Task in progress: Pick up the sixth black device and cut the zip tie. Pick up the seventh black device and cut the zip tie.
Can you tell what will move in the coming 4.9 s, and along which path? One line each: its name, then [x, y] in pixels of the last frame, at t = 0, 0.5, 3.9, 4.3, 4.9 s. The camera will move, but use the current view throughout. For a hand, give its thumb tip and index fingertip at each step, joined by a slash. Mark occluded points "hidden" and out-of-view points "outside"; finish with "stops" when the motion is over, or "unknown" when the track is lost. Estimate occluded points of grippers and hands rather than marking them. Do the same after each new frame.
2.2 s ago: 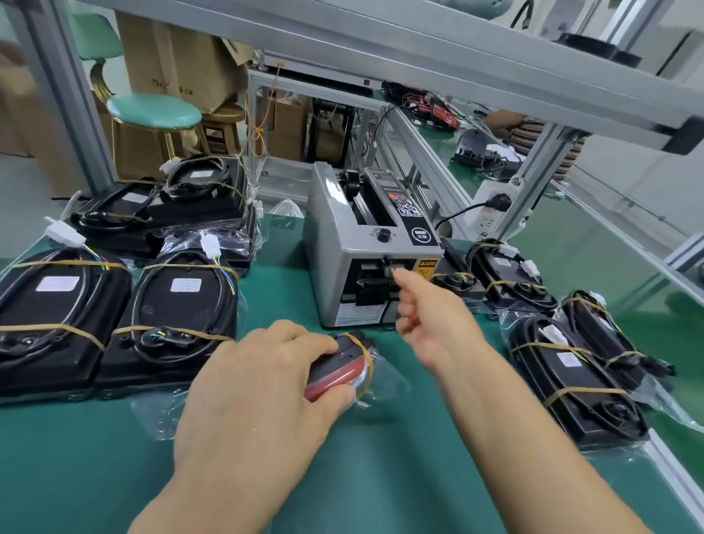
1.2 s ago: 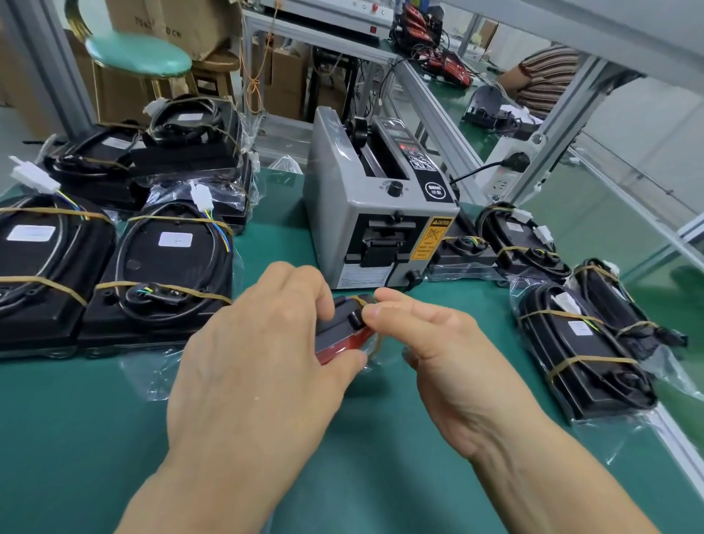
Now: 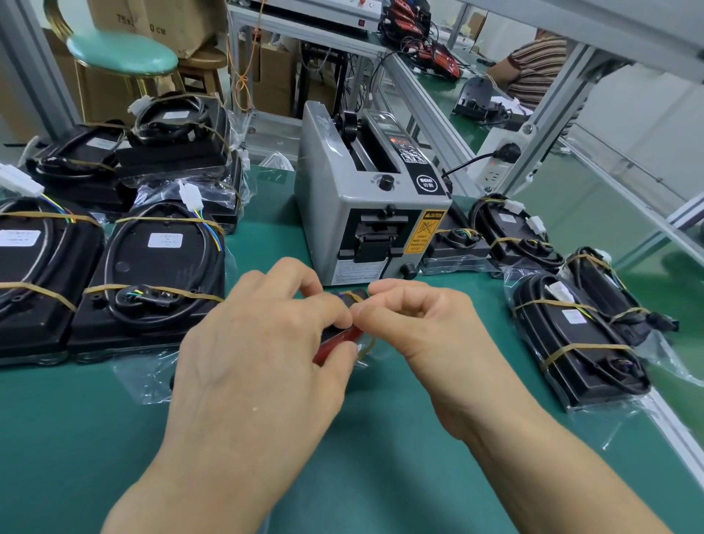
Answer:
bagged black and red device with cable: [326, 341] [317, 336] outside [61, 119] [200, 125]
left hand: [360, 348]/[354, 340] [366, 344]/[336, 336] outside unknown
right hand: [344, 316]/[347, 323] [339, 308]/[360, 298] [227, 319]/[208, 291] unknown

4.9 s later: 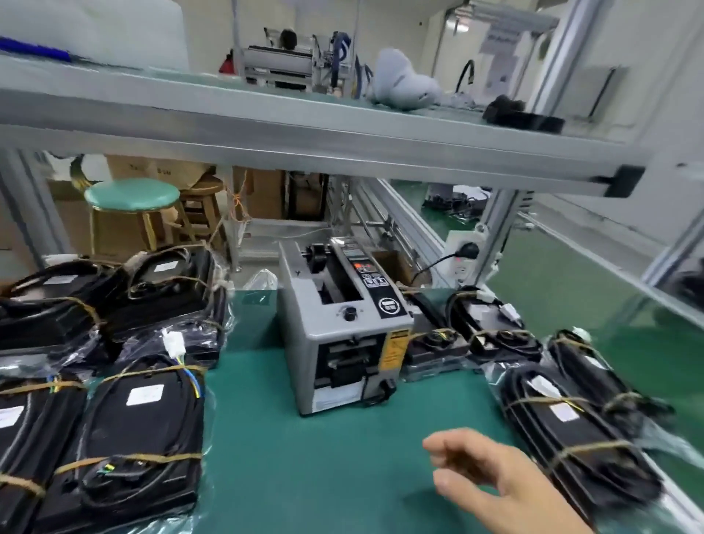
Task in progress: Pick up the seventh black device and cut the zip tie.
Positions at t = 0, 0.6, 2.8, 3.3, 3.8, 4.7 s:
bagged black and red device with cable: [577, 443] [650, 464] [465, 466] outside outside outside

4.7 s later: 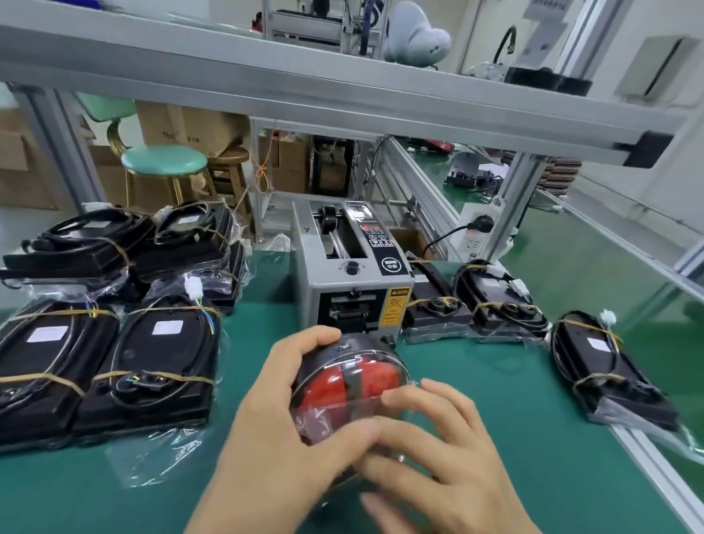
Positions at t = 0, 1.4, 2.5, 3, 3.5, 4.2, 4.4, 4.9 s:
bagged black and red device with cable: [350, 396] [282, 365] [288, 378] [288, 378] [286, 379] [293, 380] [288, 377] [284, 378]
left hand: [376, 450]/[354, 346] [320, 384]/[280, 319] [331, 390]/[292, 346] [329, 384]/[307, 332] [328, 389]/[289, 339] [334, 383]/[318, 344] [333, 392]/[277, 345] [329, 387]/[287, 348]
right hand: [367, 452]/[356, 459] [375, 300]/[386, 308] [313, 337]/[304, 338] [310, 335]/[306, 352] [310, 332]/[306, 347] [313, 331]/[314, 353] [319, 329]/[310, 338] [304, 334]/[299, 331]

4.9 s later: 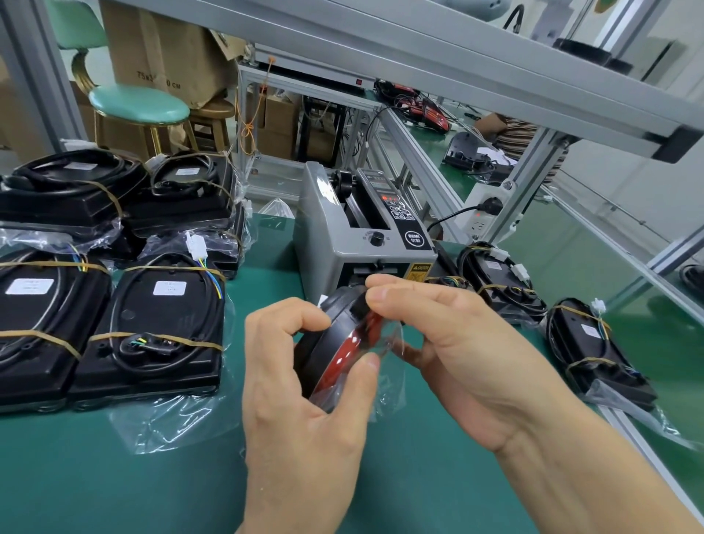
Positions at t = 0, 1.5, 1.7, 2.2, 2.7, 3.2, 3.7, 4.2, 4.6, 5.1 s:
bagged black and red device with cable: [339, 350] [340, 350] [339, 350] [340, 356] [338, 346] [356, 367] [354, 396] [344, 405] [343, 394] [345, 387]
left hand: [383, 362]/[344, 319] [380, 355]/[374, 306] [377, 355]/[373, 306] [377, 355]/[371, 306] [364, 355]/[334, 314] [405, 381]/[373, 328] [301, 415]/[279, 324] [356, 433]/[352, 362] [355, 428]/[352, 358] [365, 419]/[347, 359]
right hand: [367, 304]/[350, 300] [357, 304]/[357, 318] [353, 301]/[355, 317] [355, 311]/[359, 319] [353, 278]/[354, 282] [354, 305]/[354, 299] [382, 433]/[371, 367] [351, 405]/[346, 382] [360, 376]/[360, 379] [382, 360]/[377, 364]

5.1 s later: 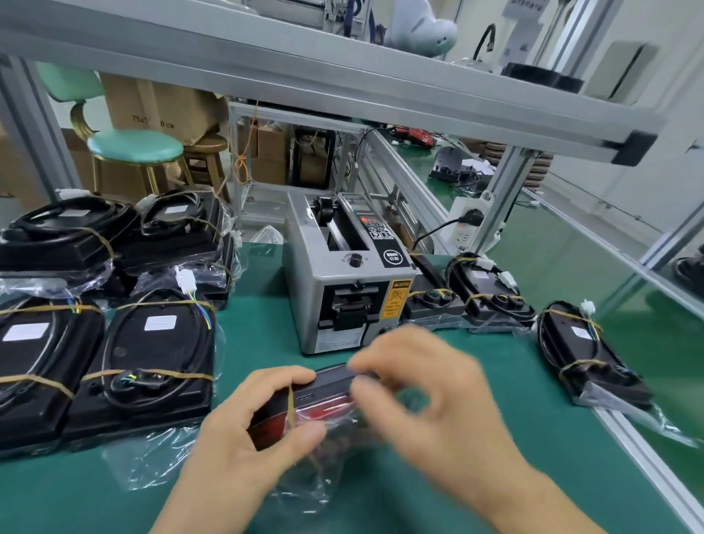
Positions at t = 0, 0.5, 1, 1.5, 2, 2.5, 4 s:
bagged black and red device with cable: [324, 410] [322, 437] [312, 435] [323, 445] [319, 465] [318, 469] [313, 462]
left hand: [346, 440]/[325, 381] [302, 504]/[294, 415] [309, 489]/[291, 408] [343, 467]/[309, 416] [347, 503]/[310, 448] [349, 505]/[308, 468] [340, 488]/[307, 467]
right hand: [358, 380]/[352, 384] [359, 299]/[373, 307] [370, 297]/[382, 300] [344, 411]/[342, 441] [333, 447]/[330, 473] [331, 448]/[328, 472] [326, 444]/[329, 460]

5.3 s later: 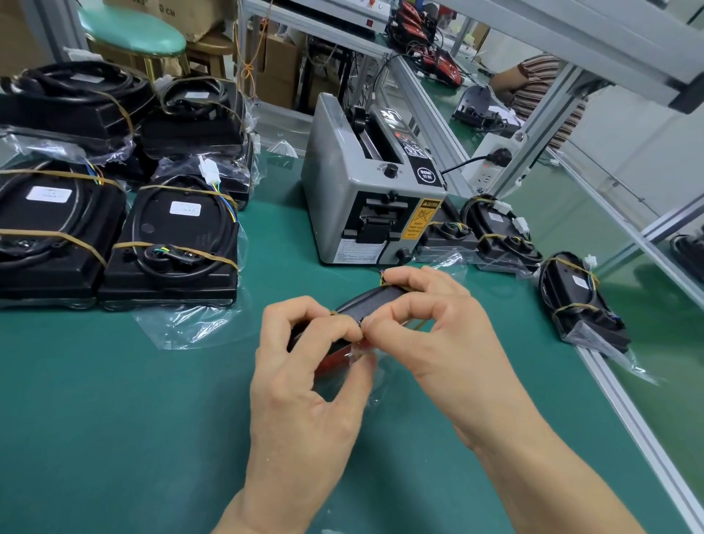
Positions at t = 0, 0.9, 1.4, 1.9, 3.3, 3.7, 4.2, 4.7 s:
bagged black and red device with cable: [354, 328] [344, 333] [370, 323] [352, 305] [289, 307] [286, 317] [287, 320] [284, 323]
left hand: [375, 354]/[369, 339] [320, 349]/[327, 315] [419, 331]/[413, 284] [426, 300]/[391, 276] [354, 303]/[347, 262] [355, 320]/[350, 266] [360, 320]/[359, 274] [357, 321]/[368, 275]
right hand: [361, 328]/[360, 336] [399, 333]/[396, 284] [417, 300]/[428, 300] [390, 325]/[373, 329] [365, 250]/[371, 259] [368, 261]/[381, 264] [368, 266]/[376, 266] [366, 267]/[376, 271]

